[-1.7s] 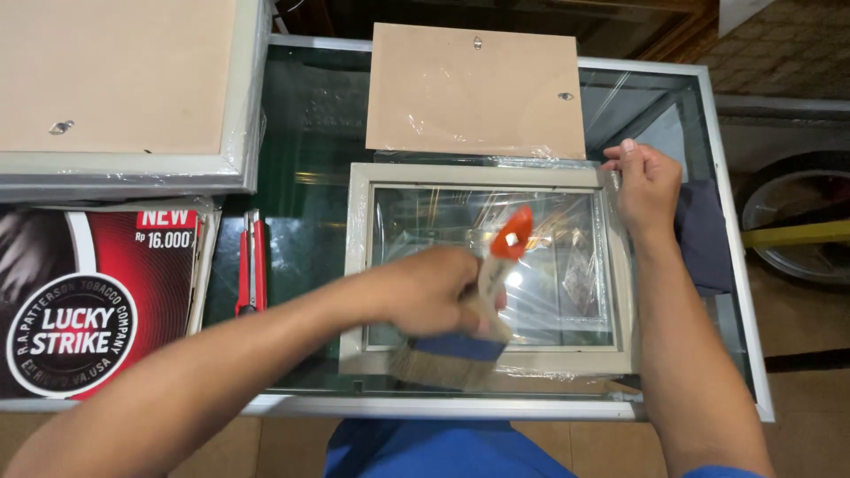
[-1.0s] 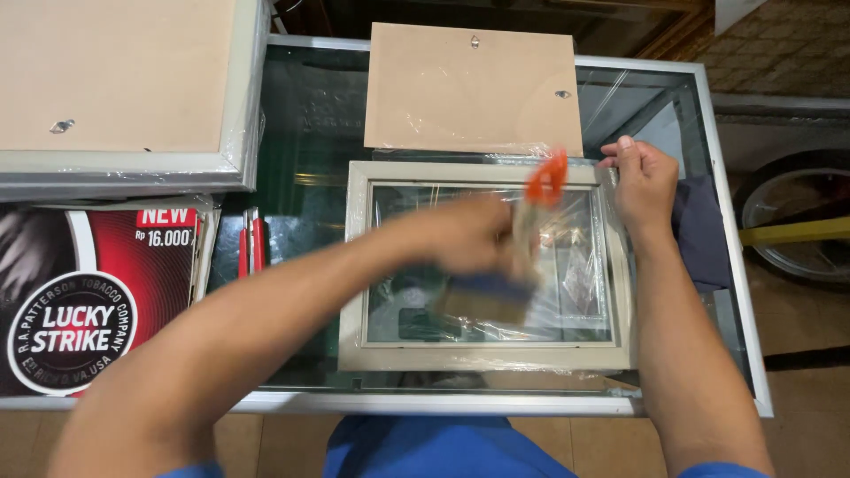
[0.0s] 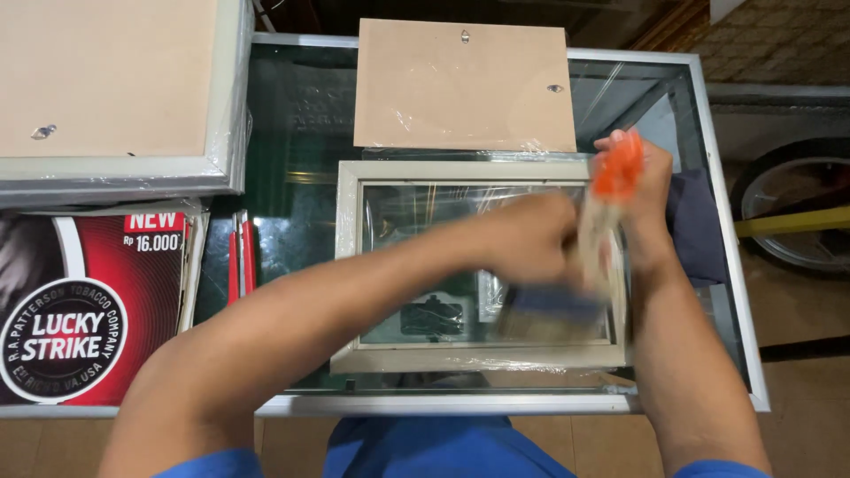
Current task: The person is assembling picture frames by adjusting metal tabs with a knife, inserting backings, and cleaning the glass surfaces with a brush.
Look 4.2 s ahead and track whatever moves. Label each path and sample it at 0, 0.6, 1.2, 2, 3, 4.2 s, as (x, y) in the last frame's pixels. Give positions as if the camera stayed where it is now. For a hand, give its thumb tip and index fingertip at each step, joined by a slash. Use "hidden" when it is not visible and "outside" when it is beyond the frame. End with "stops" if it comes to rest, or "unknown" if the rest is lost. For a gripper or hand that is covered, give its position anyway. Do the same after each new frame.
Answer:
wide paintbrush with orange-tipped wooden handle: (588, 252) (618, 304) (618, 271) (499, 162) (428, 238) (388, 299)
left hand: (585, 287)/(568, 268) (627, 329)/(622, 311) (620, 296)/(606, 282) (514, 172)/(502, 164) (433, 246)/(435, 224) (404, 306)/(404, 298)
right hand: (612, 136)/(598, 146) (616, 135)/(596, 148) (643, 126)/(600, 145) (640, 131)/(602, 142) (638, 132)/(610, 146) (631, 135)/(606, 147)

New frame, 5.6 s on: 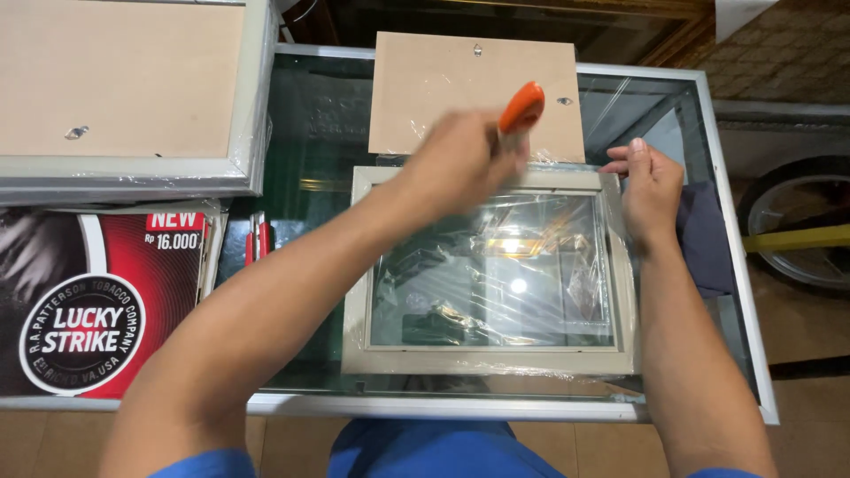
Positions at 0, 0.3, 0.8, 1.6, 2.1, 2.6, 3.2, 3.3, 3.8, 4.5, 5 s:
wide paintbrush with orange-tipped wooden handle: (509, 143) (546, 283) (561, 169) (571, 302) (625, 257) (606, 195) (505, 172) (458, 171) (395, 270) (458, 268) (503, 216)
left hand: (518, 164)/(517, 155) (555, 305)/(550, 289) (566, 197)/(555, 180) (584, 329)/(572, 308) (634, 286)/(636, 263) (631, 209)/(615, 195) (520, 159)/(509, 159) (466, 157)/(457, 151) (404, 293)/(424, 286) (439, 276)/(475, 283) (497, 222)/(512, 223)
right hand: (637, 143)/(608, 156) (638, 141)/(608, 153) (639, 144)/(609, 156) (641, 144)/(610, 159) (640, 145)/(611, 158) (667, 141)/(625, 155) (656, 142)/(615, 153) (655, 143)/(615, 155) (649, 144)/(614, 155) (649, 147)/(619, 161) (650, 148)/(621, 162)

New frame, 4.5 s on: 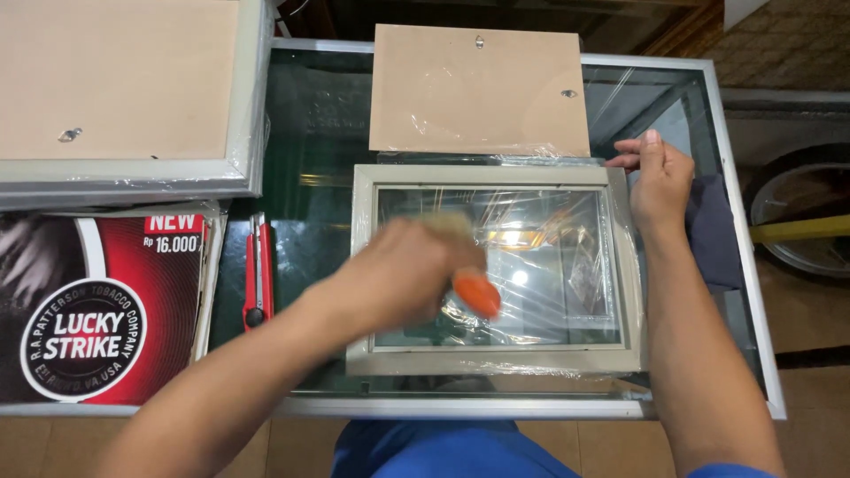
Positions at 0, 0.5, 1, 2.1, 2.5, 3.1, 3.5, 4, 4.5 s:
wide paintbrush with orange-tipped wooden handle: (458, 263) (504, 209) (545, 263) (609, 347) (582, 261) (644, 207) (686, 447) (600, 300) (309, 271)
left hand: (439, 272)/(477, 278) (498, 216)/(513, 216) (535, 261)/(566, 261) (605, 382)/(599, 380) (571, 262)/(588, 270) (654, 191)/(674, 199) (657, 438)/(705, 443) (613, 306)/(608, 298) (338, 287)/(340, 274)
right hand: (652, 134)/(621, 150) (653, 136)/(623, 151) (651, 134)/(616, 146) (647, 136)/(618, 149) (647, 135)/(618, 150) (686, 132)/(631, 142) (676, 130)/(625, 140) (663, 130)/(621, 142) (656, 131)/(618, 146)

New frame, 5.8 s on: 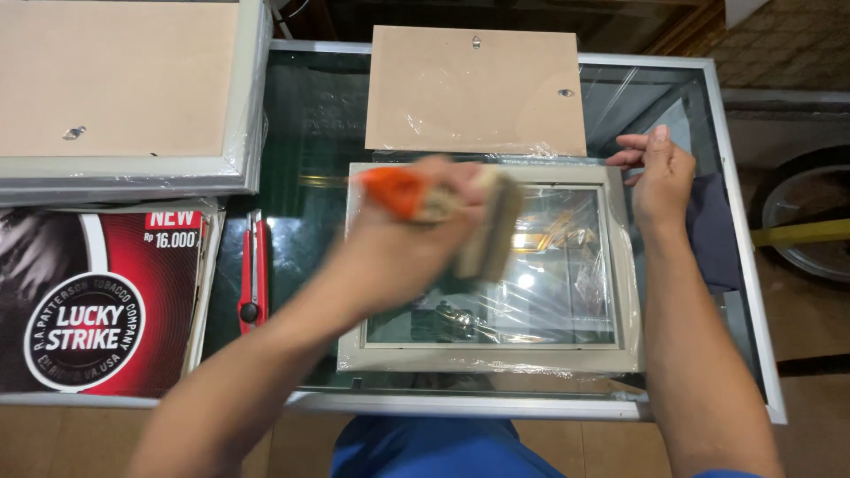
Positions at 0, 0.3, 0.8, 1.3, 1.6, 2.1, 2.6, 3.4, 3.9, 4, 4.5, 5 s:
wide paintbrush with orange-tipped wooden handle: (452, 207) (599, 193) (311, 184) (392, 205) (448, 219) (507, 149) (546, 135) (617, 257) (615, 144) (629, 253) (624, 94) (606, 190)
left hand: (476, 215)/(471, 204) (603, 196)/(609, 180) (317, 186)/(315, 170) (403, 212)/(406, 208) (464, 235)/(465, 229) (529, 177)/(517, 168) (545, 135)/(552, 133) (626, 272)/(589, 276) (638, 137)/(609, 153) (652, 250)/(603, 261) (626, 107)/(646, 77) (541, 168)/(542, 91)
right hand: (663, 128)/(622, 143) (672, 129)/(627, 141) (658, 128)/(623, 139) (658, 128)/(622, 139) (656, 129)/(622, 140) (658, 130)/(621, 139) (658, 129)/(622, 139) (659, 130)/(624, 142) (653, 133)/(637, 166) (667, 128)/(624, 141) (684, 126)/(639, 125) (588, 212)/(584, 184)

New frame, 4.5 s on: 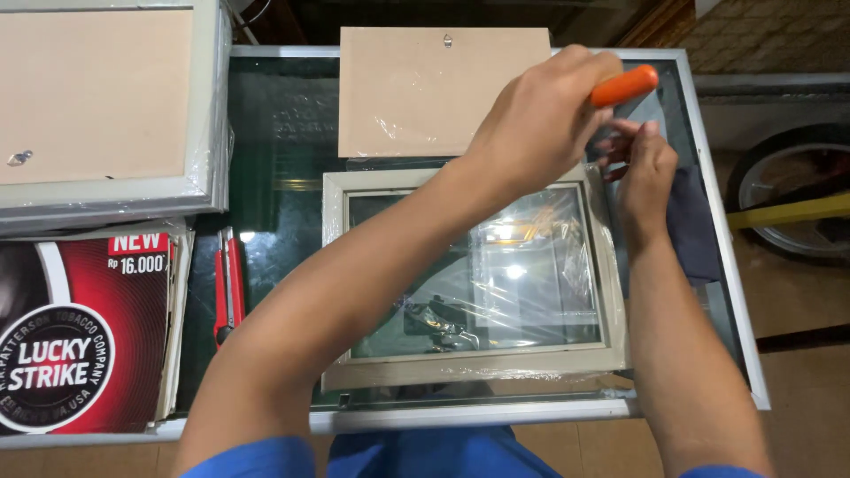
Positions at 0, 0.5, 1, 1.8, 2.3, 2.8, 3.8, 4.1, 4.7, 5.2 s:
wide paintbrush with orange-tipped wooden handle: (595, 98) (582, 192) (618, 384) (612, 206) (414, 257) (437, 447) (492, 278) (539, 402) (584, 342) (659, 442)
left hand: (597, 111)/(615, 81) (517, 173)/(514, 97) (326, 186)/(325, 177) (328, 186)/(322, 176) (317, 181)/(316, 172) (318, 173)/(313, 166) (333, 177)/(326, 177) (333, 174)/(326, 180) (340, 182)/(326, 190) (336, 178)/(324, 190)
right hand: (656, 124)/(612, 124) (566, 213)/(560, 186) (562, 403)/(523, 375) (576, 208)/(580, 166) (408, 260)/(377, 227) (421, 471)/(376, 450) (461, 261)/(451, 257) (577, 441)/(488, 381) (609, 372)/(551, 360) (612, 452)/(570, 410)

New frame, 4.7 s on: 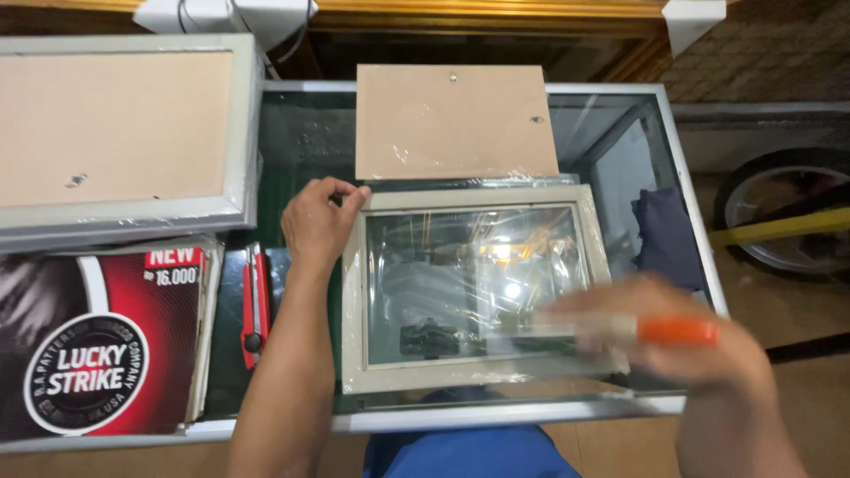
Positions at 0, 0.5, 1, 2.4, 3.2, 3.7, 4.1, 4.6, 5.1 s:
wide paintbrush with orange-tipped wooden handle: (604, 328) (673, 423) (463, 331) (615, 219) (579, 242) (388, 262) (667, 278) (468, 305) (458, 320)
left hand: (364, 194)/(350, 201) (361, 190)/(349, 201) (360, 187)/(352, 194) (358, 194)/(350, 186) (350, 188)/(350, 186) stops
right hand: (629, 352)/(574, 346) (630, 436)/(589, 398) (448, 332)/(438, 303) (598, 216)/(596, 193) (549, 237)/(548, 219) (367, 268)/(363, 242) (639, 272)/(632, 253) (454, 307)/(441, 278) (464, 347)/(456, 304)

